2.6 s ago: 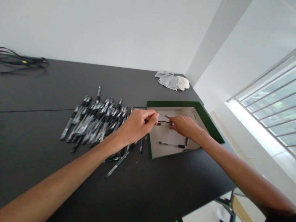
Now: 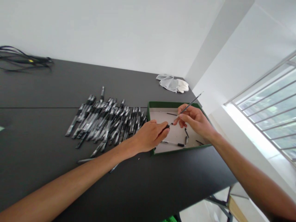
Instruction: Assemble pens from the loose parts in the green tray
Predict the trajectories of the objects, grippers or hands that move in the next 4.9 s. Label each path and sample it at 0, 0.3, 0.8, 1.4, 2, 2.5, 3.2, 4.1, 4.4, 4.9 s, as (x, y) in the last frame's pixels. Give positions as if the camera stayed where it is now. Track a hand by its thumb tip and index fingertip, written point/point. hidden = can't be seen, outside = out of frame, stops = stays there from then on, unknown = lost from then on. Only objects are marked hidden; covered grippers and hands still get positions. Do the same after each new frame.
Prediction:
thin black ink refill: (189, 106) (182, 106) (178, 110) (171, 113) (171, 111) (171, 113) (170, 110) (171, 110) (172, 114) (166, 115)
small silver pen tip: hidden hidden hidden hidden hidden (195, 145) hidden (192, 133) (182, 121) (176, 122)
right hand: (179, 115)/(179, 114) (176, 117)/(176, 116) (174, 124)/(173, 124) (200, 136)/(198, 138) (199, 144)/(199, 143) (199, 141)/(199, 142) (194, 145)/(196, 148) (196, 136)/(195, 138) (184, 121)/(183, 121) (178, 122)/(176, 122)

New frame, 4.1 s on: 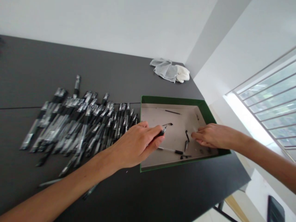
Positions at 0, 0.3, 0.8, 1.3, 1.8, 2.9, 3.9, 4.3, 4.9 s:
thin black ink refill: (165, 128) (168, 133) (169, 134) hidden hidden hidden hidden hidden hidden
small silver pen tip: (193, 134) (182, 126) (174, 129) (169, 134) (168, 135) (170, 134) (170, 134) stops
clear pen cap with black clip: (186, 146) (186, 146) (186, 146) (186, 146) (186, 146) (186, 146) (186, 146) (186, 145) (178, 127)
left hand: (165, 139)/(158, 143) (166, 142)/(157, 145) (167, 144)/(158, 146) (167, 145)/(161, 144) (167, 144)/(164, 142) (167, 145)/(164, 142) (167, 145)/(162, 144) (167, 143)/(160, 142) (167, 143)/(157, 146)
right hand: (198, 140)/(196, 141) (186, 129)/(184, 127) (177, 132)/(175, 130) (171, 136)/(172, 134) (168, 139)/(169, 136) (169, 139)/(171, 137) (169, 136)/(177, 141) (187, 147)/(183, 145) (183, 131)/(173, 127)

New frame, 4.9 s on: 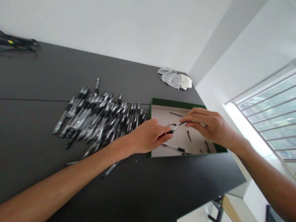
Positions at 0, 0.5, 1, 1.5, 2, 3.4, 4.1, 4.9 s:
clear pen cap with black clip: (183, 123) (174, 130) (167, 108) hidden hidden hidden hidden hidden
clear pen barrel with black grip: (174, 147) (174, 147) (174, 147) (174, 147) (175, 142) (176, 122) (177, 124) (179, 124)
small silver pen tip: (201, 150) (201, 150) (201, 150) (201, 150) hidden hidden (187, 136) (196, 118)
left hand: (173, 136)/(164, 140) (174, 138)/(171, 139) (171, 120)/(168, 128) (131, 112)/(120, 123) (172, 132)/(172, 131) (173, 129)/(174, 124) (174, 130)/(173, 126) (176, 128)/(174, 127)
right hand: (188, 124)/(180, 122) (178, 131)/(172, 131) (188, 118)/(183, 101) (201, 124)/(196, 122) (183, 144)/(181, 142) (206, 147)/(205, 148) (190, 137)/(187, 138) (193, 120)/(191, 120)

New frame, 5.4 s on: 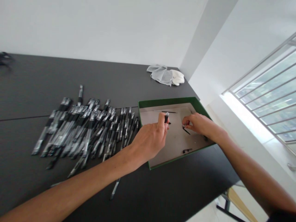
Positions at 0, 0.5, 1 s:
thin black ink refill: (169, 112) (167, 112) (187, 107)
left hand: (166, 125)/(168, 120) (172, 123)/(169, 128) (167, 123)/(171, 121)
right hand: (187, 126)/(184, 125) (176, 113)/(175, 113) (203, 101)/(202, 104)

